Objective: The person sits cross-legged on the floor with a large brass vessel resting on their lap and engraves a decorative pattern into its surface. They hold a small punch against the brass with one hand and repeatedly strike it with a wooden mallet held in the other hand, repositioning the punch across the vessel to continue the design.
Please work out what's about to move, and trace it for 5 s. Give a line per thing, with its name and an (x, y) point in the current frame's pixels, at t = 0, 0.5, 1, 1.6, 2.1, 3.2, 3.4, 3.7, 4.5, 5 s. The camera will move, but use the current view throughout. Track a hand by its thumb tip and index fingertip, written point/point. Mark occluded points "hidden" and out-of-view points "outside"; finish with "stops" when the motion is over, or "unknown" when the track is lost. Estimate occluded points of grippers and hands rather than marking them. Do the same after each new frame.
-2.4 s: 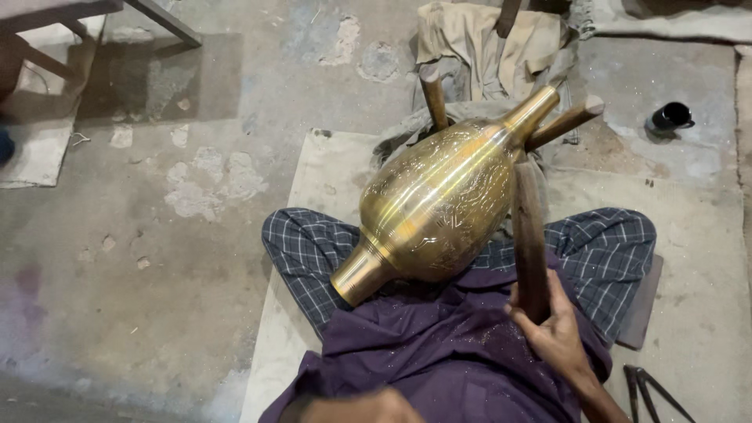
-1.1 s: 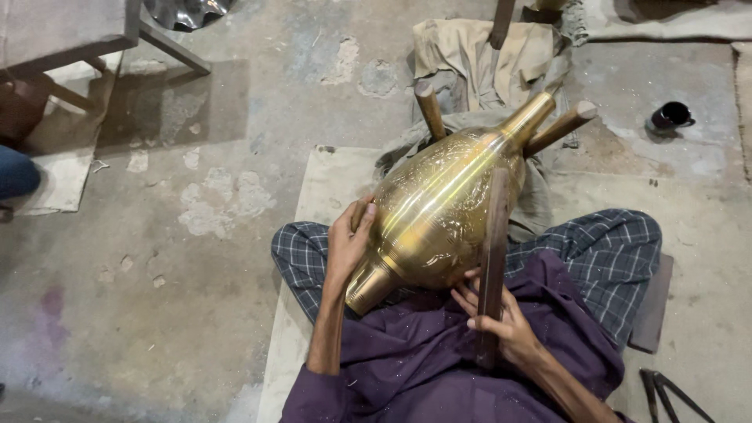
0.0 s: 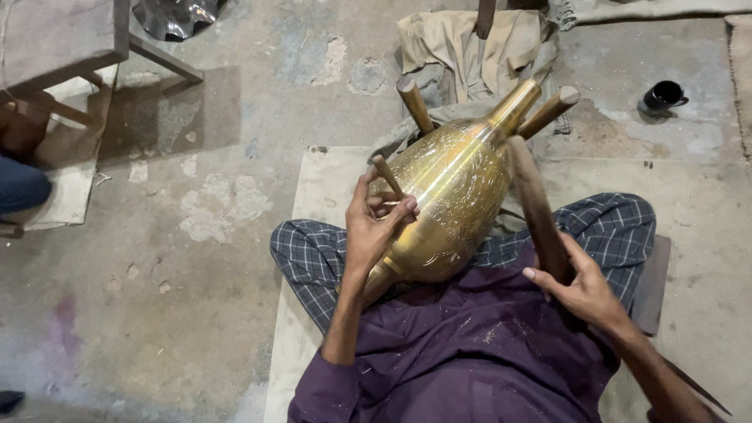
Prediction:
wooden mallet stick: (541, 217) (537, 184) (546, 184) (542, 147) (549, 159) (544, 163) (541, 161) (563, 178) (552, 171) (542, 169)
small metal punch: (391, 181) (411, 177) (415, 179) (421, 184) (423, 185) (422, 194) (421, 194) (421, 197) (417, 203) (418, 205)
left hand: (407, 199)/(381, 164) (419, 198)/(405, 162) (422, 199)/(412, 166) (418, 205)/(417, 172) (424, 207)/(419, 174) (418, 214)/(418, 185) (416, 214)/(415, 184) (417, 217)/(416, 186) (416, 223)/(413, 192) (415, 225)/(412, 194)
right hand: (528, 274)/(536, 232) (556, 231)/(556, 180) (565, 211)/(542, 172) (569, 180)/(537, 118) (577, 191)/(549, 142) (573, 199)/(543, 145) (569, 197)/(541, 134) (580, 197)/(540, 160) (567, 196)/(540, 146) (566, 202)/(542, 147)

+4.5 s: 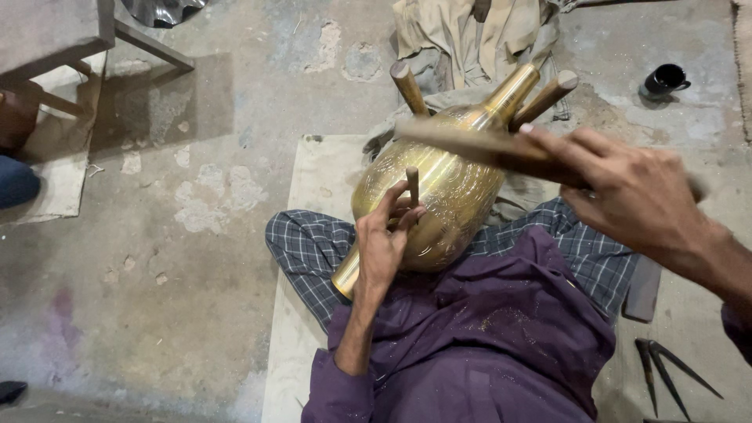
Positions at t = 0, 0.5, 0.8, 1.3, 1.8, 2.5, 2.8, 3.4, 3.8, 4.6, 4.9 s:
wooden mallet stick: (550, 159) (540, 156) (556, 178) (556, 180) (559, 187) (559, 196) (544, 200) (561, 212) (561, 224) (539, 181) (545, 181)
small metal punch: (414, 192) (415, 194) (415, 195) (416, 201) (417, 209) (420, 217) (421, 220) (426, 228) (434, 231) (396, 165) (405, 169)
left hand: (413, 212)/(410, 181) (412, 214)/(409, 183) (410, 219)/(409, 186) (412, 220)/(412, 190) (416, 226)/(412, 197) (420, 233)/(416, 205) (420, 236)/(417, 209) (426, 241)/(428, 219) (426, 246)/(435, 226) (407, 187)/(392, 153) (415, 191)/(400, 156)
right hand: (565, 184)/(538, 133) (564, 189)/(541, 134) (561, 191)/(524, 155) (564, 189)/(524, 156) (567, 192)/(526, 166) (565, 199)/(532, 173) (561, 220)/(541, 177) (573, 221)/(546, 193) (572, 232)/(549, 206) (565, 217)/(557, 168) (559, 209)/(545, 160)

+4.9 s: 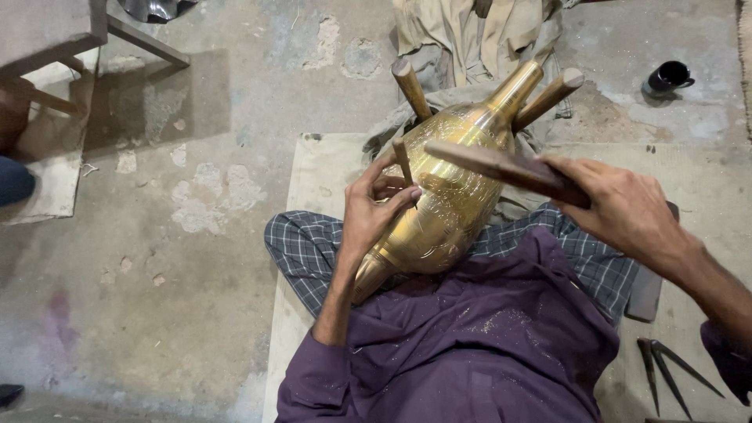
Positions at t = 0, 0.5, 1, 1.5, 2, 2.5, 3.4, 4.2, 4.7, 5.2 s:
wooden mallet stick: (546, 180) (541, 180) (554, 134) (550, 136) (536, 123) (528, 100) (509, 104) (555, 145) (558, 183) (554, 221)
small metal punch: (405, 168) (411, 169) (414, 169) (417, 168) (388, 171) (389, 172) (401, 175) (424, 173) (451, 186) (469, 206)
left hand: (416, 190)/(400, 154) (421, 191)/(409, 156) (420, 191)/(411, 158) (423, 191)/(414, 155) (406, 189)/(382, 162) (410, 189)/(385, 165) (416, 191)/(394, 163) (422, 197)/(416, 163) (434, 207)/(450, 171) (442, 218)/(473, 196)
right hand: (561, 207)/(547, 159) (549, 203)/(521, 156) (578, 163)/(538, 112) (582, 173)/(553, 108) (563, 148)/(525, 95) (513, 119)/(475, 90) (534, 130)/(491, 74) (579, 167)/(532, 121) (581, 218)/(565, 163) (564, 254)/(573, 208)

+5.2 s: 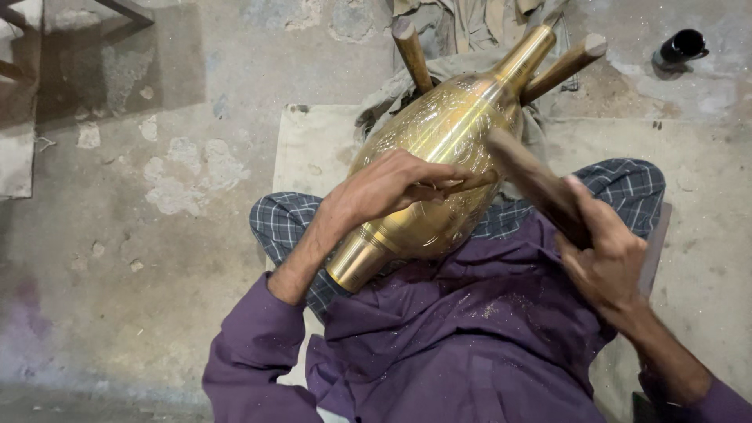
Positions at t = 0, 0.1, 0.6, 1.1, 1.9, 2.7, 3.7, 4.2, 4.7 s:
wooden mallet stick: (552, 200) (606, 205) (577, 257) (569, 203) (555, 206) (622, 193) (571, 91) (572, 122) (546, 67)
small metal punch: (468, 184) (473, 189) (478, 215) (463, 159) (475, 195) (470, 181) (428, 151) (391, 153) (390, 156)
left hand: (439, 197)/(472, 175) (441, 197)/(474, 175) (444, 213)/(477, 202) (441, 188)/(464, 148) (439, 201)/(475, 187) (440, 199)/(468, 167) (423, 179)/(421, 142) (410, 169)/(384, 141) (409, 172)/(382, 144)
right hand: (561, 232)/(573, 186) (562, 227)/(592, 206) (548, 243)/(563, 219) (557, 242)/(582, 194) (557, 250)/(572, 220) (567, 230)/(585, 203) (601, 132)/(587, 58) (581, 133)/(540, 92) (539, 77)/(496, 50)

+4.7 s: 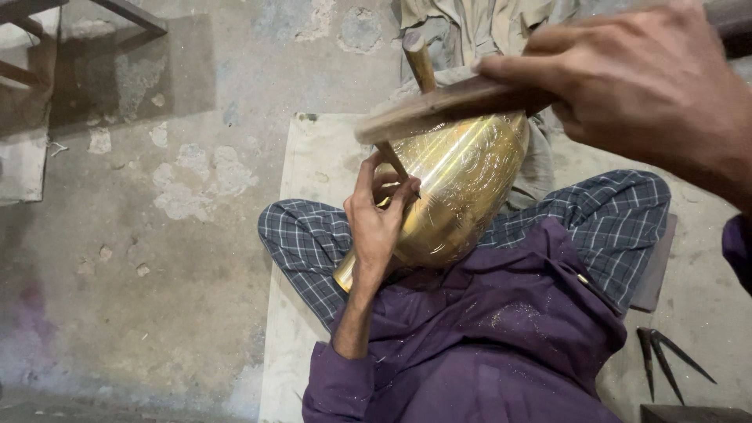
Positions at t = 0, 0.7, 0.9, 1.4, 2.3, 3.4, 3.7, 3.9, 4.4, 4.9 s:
wooden mallet stick: (552, 80) (516, 75) (517, 73) (554, 111) (577, 178) (563, 164) (556, 129) (550, 123) (554, 123) (555, 143)
small metal punch: (396, 165) (396, 165) (399, 166) (385, 158) (459, 186) (446, 177) (426, 172) (415, 174) (421, 174) (425, 177)
left hand: (415, 181)/(389, 152) (413, 181)/(389, 155) (414, 180)/(392, 154) (405, 177)/(390, 151) (435, 207)/(462, 173) (430, 203)/(444, 165) (422, 198)/(422, 161) (421, 199)/(410, 166) (423, 201)/(414, 166) (421, 205)/(418, 169)
right hand: (545, 89)/(503, 63) (515, 110)/(477, 48) (537, 96)/(498, 36) (587, 129)/(553, 75) (576, 220)/(591, 161) (585, 190)/(580, 138) (573, 173)/(568, 102) (586, 152)/(554, 96) (596, 156)/(561, 95) (589, 171)/(556, 110)

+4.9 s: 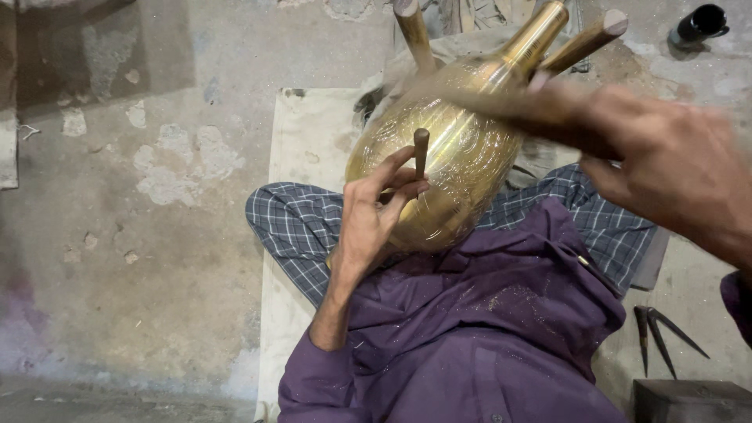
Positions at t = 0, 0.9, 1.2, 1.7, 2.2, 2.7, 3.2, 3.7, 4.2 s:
wooden mallet stick: (558, 118) (570, 165) (553, 165) (578, 143) (570, 171) (537, 193) (544, 204) (555, 166) (546, 136)
small metal punch: (421, 156) (434, 170) (429, 159) (438, 161) (461, 168) (470, 190) (471, 198) (411, 156) (414, 160)
left hand: (416, 186)/(413, 148) (422, 195)/(429, 154) (427, 186)/(427, 144) (426, 189)/(435, 148) (440, 192)/(461, 155) (444, 205)/(476, 176) (443, 211)/(475, 189) (421, 182)/(408, 140) (418, 183)/(406, 141)
right hand: (592, 147)/(560, 81) (590, 190)/(570, 137) (583, 208)/(572, 148) (591, 198)/(597, 133) (578, 207)/(576, 160) (552, 221)/(563, 189) (545, 228)/(560, 205) (553, 220)/(574, 165) (579, 167)/(557, 117)

